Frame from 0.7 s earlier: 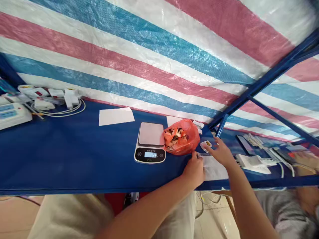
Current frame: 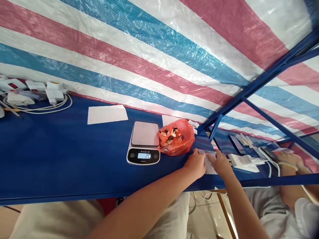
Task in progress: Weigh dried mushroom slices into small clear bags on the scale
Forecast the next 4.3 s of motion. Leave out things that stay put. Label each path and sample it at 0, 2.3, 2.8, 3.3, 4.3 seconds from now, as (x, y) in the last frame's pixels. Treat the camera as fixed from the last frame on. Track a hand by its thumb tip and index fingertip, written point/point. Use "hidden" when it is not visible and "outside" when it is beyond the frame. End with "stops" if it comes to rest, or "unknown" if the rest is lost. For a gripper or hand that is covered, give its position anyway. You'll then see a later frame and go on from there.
small white label roll: hidden (113, 94) (194, 143) (214, 155) (202, 157)
left hand: (206, 166)/(205, 159) (170, 197)/(173, 190) (166, 195)/(172, 194) (167, 194)/(172, 191) (166, 194)/(170, 191)
right hand: (208, 154)/(211, 151) (178, 132)/(191, 129) unknown

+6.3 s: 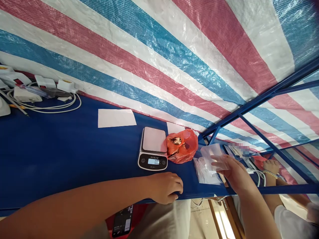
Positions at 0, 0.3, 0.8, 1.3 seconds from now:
small clear zip bag: (213, 158) (206, 174) (189, 201) (172, 215)
left hand: (177, 198)/(180, 197) (180, 182)/(184, 181) (187, 213)/(188, 201) (186, 235)/(198, 223)
right hand: (220, 155)/(216, 158) (215, 190)/(213, 191) (198, 204)/(199, 211) (191, 208)/(190, 210)

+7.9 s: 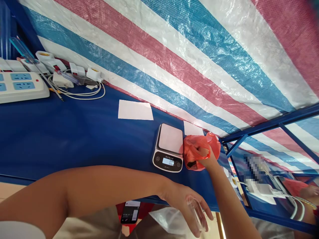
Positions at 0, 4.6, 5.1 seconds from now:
small clear zip bag: (177, 218) (192, 205) (193, 205)
handful of dried mushroom slices: hidden (203, 185) (219, 194)
left hand: (182, 238)/(208, 223) (217, 219)/(222, 195) (216, 233)/(215, 192)

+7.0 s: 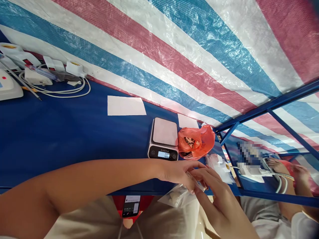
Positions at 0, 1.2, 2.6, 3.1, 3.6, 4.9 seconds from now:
small clear zip bag: (179, 194) (181, 188) (168, 131) stops
handful of dried mushroom slices: (175, 197) (173, 194) (164, 127) stops
left hand: (194, 202)/(211, 177) (194, 196)/(207, 171) (147, 104)/(144, 105) (141, 113)/(145, 115) (144, 112)/(147, 116) (144, 114)/(148, 118)
right hand: (195, 186)/(189, 177) (231, 170)/(220, 168) (197, 143)/(190, 147) (202, 162)/(198, 162) (209, 132)/(211, 130) (209, 142)/(207, 147)

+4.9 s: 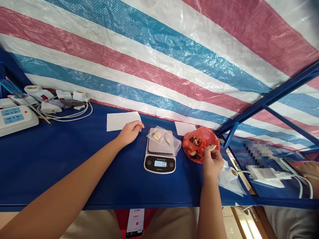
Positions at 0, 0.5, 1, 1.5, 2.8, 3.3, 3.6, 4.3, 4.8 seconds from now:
handful of dried mushroom slices: (160, 137) (160, 137) (160, 137) (160, 137) (160, 137) (160, 137) (160, 137) (160, 137) (166, 140)
dark-tipped dried mushroom slice: hidden hidden hidden (219, 149) (170, 142) (170, 142) (170, 142) (191, 148) (180, 160)
left hand: (139, 127)/(143, 129) (140, 127)/(143, 129) (140, 127)/(143, 129) (140, 127)/(143, 129) (140, 125)/(143, 128) (140, 126)/(143, 129) (140, 126)/(143, 128) (149, 128)/(151, 127) (163, 143)/(163, 147)
right hand: (206, 146)/(205, 152) (191, 152)/(193, 153) (194, 150)/(193, 147) (222, 154)/(221, 159) (197, 151)/(195, 154) (195, 151)/(192, 153) (180, 151)/(177, 144) (190, 150)/(190, 149) (191, 157)/(186, 159)

